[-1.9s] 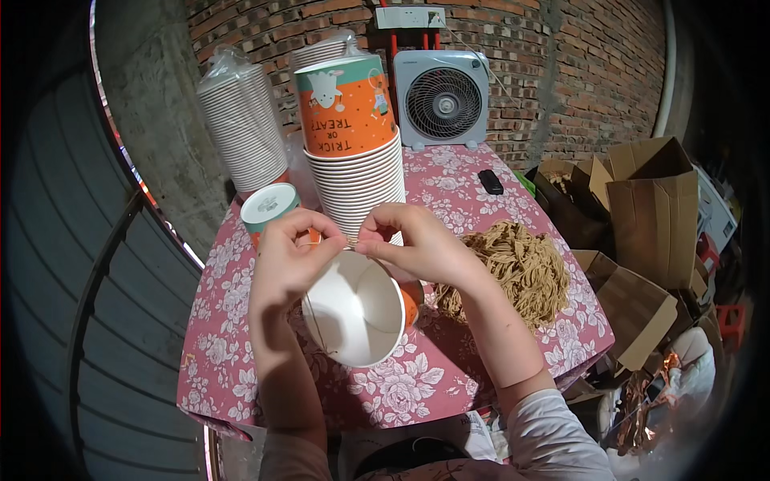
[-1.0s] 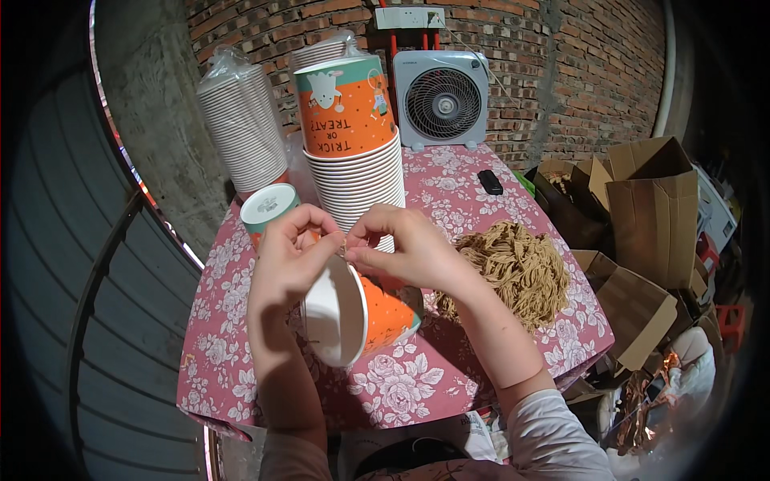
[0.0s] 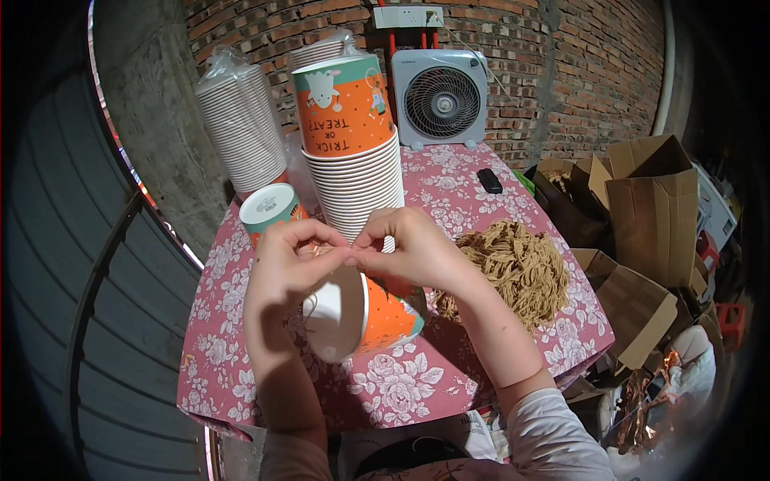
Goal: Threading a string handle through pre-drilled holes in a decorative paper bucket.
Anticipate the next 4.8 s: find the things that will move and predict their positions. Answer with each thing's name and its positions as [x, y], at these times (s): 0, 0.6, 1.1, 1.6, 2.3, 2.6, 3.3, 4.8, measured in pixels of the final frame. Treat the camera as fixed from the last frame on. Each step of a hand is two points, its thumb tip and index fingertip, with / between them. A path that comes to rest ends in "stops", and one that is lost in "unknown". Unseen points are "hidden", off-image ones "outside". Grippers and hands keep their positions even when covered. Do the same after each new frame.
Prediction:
orange Halloween paper bucket: [361, 314] [363, 311] [364, 309] [357, 317] [352, 319] [323, 306] [310, 293] [247, 188]
piece of tan twine: [350, 255] [345, 256] [345, 254] [351, 256] [343, 255] [315, 275] [369, 313] hidden
left hand: [347, 249]/[343, 246] [336, 264]/[331, 261] [328, 262]/[325, 262] [336, 250]/[333, 251] [329, 236]/[317, 217] [262, 216]/[246, 210] [347, 324]/[352, 292] [257, 209]/[191, 193]
right hand: [354, 258]/[364, 254] [363, 262]/[368, 255] [364, 259]/[369, 253] [360, 259]/[364, 247] [361, 273]/[369, 261] [360, 276]/[357, 269] [352, 262]/[360, 259] [422, 182]/[415, 157]

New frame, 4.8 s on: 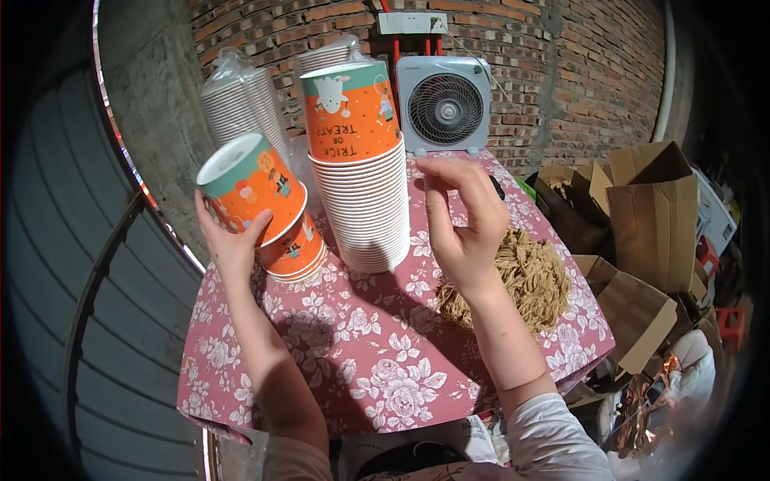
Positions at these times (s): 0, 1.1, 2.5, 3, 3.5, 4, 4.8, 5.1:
orange Halloween paper bucket: [254, 190] [284, 229] [239, 259] [288, 246] stops
orange Halloween paper bucket: [351, 113] [351, 113] [347, 102] [355, 27] [291, 166] [292, 250] [368, 299] [337, 322]
left hand: [264, 211]/[198, 192] [289, 241]/[235, 230] [282, 266]/[250, 214] [288, 265]/[260, 219] [233, 228]/[235, 181] [266, 265]/[251, 195] [372, 294]/[372, 271] [360, 322]/[366, 301]
right hand: [432, 188]/[427, 164] [421, 193]/[412, 174] [337, 96]/[380, 48] [342, 19]/outside [326, 248]/[391, 129] [452, 290]/[455, 286] [447, 162]/[435, 165] outside

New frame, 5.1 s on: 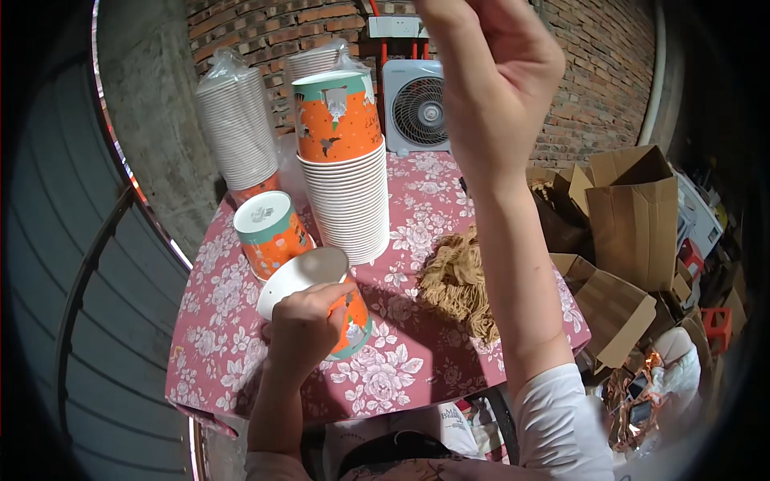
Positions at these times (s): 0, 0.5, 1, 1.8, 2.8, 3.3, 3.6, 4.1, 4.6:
orange Halloween paper bucket: [319, 303] [315, 307] [344, 301] [344, 301] [344, 301] [344, 301] [344, 301] [333, 282] [338, 236]
piece of tan twine: hidden [420, 241] [424, 255] [396, 212] [349, 264] [391, 264] [406, 274] [435, 300] [489, 225]
left hand: [341, 306]/[346, 286] [351, 318]/[351, 290] [385, 233]/[376, 217] [269, 224]/[269, 223] [341, 235]/[336, 233] [353, 232]/[347, 234] [376, 256]/[362, 259] [373, 303]/[367, 293] [300, 246]/[305, 228]
right hand: outside [388, 200]/[391, 199] [385, 220]/[382, 220] [485, 163]/[483, 166] [380, 238]/[372, 198] [368, 233]/[368, 230] [463, 172]/[459, 164] [551, 159]/[553, 148] [497, 199]/[497, 186]

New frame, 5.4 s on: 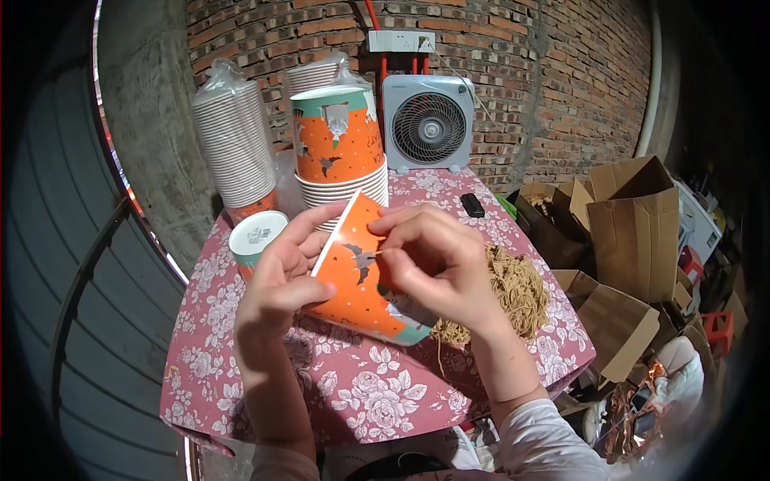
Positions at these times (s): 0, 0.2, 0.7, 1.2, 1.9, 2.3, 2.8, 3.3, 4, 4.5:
orange Halloween paper bucket: [365, 274] [356, 271] [345, 269] [345, 261] [340, 265] [350, 268] [372, 278] [368, 260] [356, 286] [344, 305]
piece of tan twine: [437, 337] [402, 347] [402, 345] [403, 338] [405, 336] [417, 330] [422, 319] [414, 332] [409, 336] [404, 340]
left hand: [324, 286]/[350, 218] [319, 285]/[340, 212] [326, 284]/[342, 221] [328, 282]/[344, 241] [332, 285]/[341, 243] [345, 262]/[346, 228] [368, 270]/[357, 230] [373, 273]/[365, 255] [370, 271]/[359, 253] [340, 265]/[338, 246]
right hand: [392, 255]/[395, 247] [373, 269]/[375, 258] [369, 278]/[371, 267] [368, 272]/[372, 261] [375, 269]/[378, 260] [388, 243]/[390, 233] [395, 245]/[402, 230] [390, 257]/[399, 242] [378, 264]/[384, 249] [366, 273]/[363, 261]

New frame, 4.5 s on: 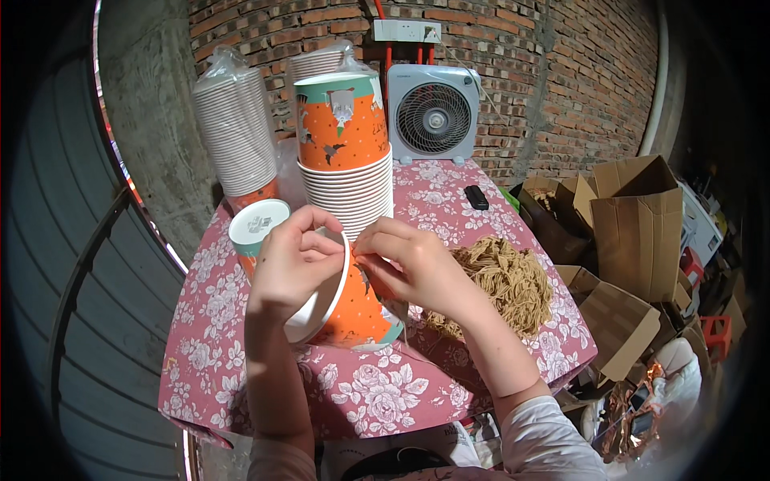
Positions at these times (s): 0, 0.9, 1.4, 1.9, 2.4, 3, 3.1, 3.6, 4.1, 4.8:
orange Halloween paper bucket: [345, 298] [357, 311] [365, 334] [376, 338] [379, 325] [383, 329] [382, 334] [410, 332] [390, 315] [388, 315]
piece of tan twine: [405, 334] [358, 242] [366, 251] [373, 261] [369, 234] [382, 247] [387, 243] [384, 245] [374, 241] [377, 256]
left hand: [340, 256]/[339, 236] [351, 243]/[328, 210] [363, 271]/[363, 256] [360, 261]/[365, 258] [353, 240]/[362, 243] [365, 250]/[377, 252] [368, 257]/[377, 260] [383, 257]/[376, 245] [383, 251]/[367, 228] [370, 249]/[372, 247]
right hand: [367, 265]/[365, 252] [368, 249]/[368, 241] [369, 260]/[374, 250] [387, 260]/[394, 252] [413, 243]/[382, 230] [400, 245]/[392, 233] [400, 244]/[396, 234] [391, 236]/[395, 225] [383, 243]/[389, 236] [389, 254]/[392, 244]

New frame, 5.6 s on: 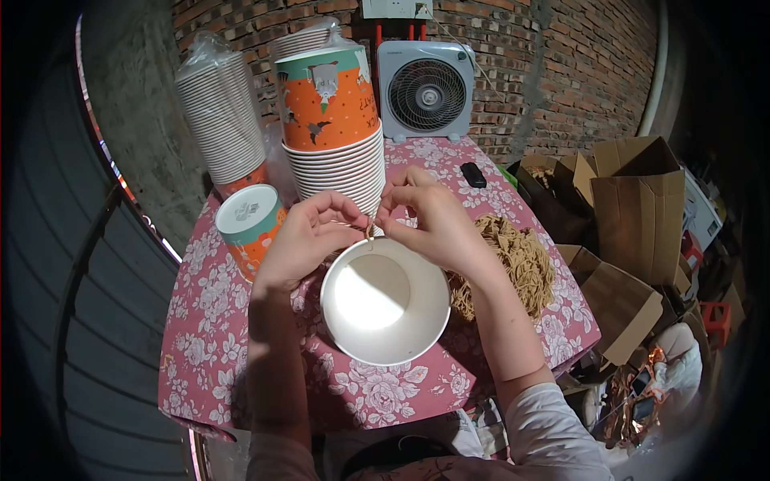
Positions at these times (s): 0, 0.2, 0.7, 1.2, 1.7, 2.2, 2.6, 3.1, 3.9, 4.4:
orange Halloween paper bucket: [385, 301] [392, 303] [389, 309] [383, 304] [387, 305] [385, 304] [386, 309] [384, 311] [376, 313] [369, 310]
left hand: [357, 228]/[361, 218] [366, 240]/[368, 224] [368, 239]/[370, 230] [362, 224]/[363, 230] [355, 217]/[364, 228] [353, 213]/[361, 223] [354, 220]/[361, 232] [353, 222]/[360, 236] [353, 214]/[368, 218] [357, 226]/[363, 226]
right hand: [387, 223]/[392, 217] [384, 221]/[389, 215] [381, 221]/[382, 216] [378, 231]/[382, 219] [377, 223]/[383, 218] [377, 228]/[379, 221] [375, 235]/[378, 229] [375, 237]/[377, 228] [376, 230]/[383, 223] [374, 232]/[374, 220]

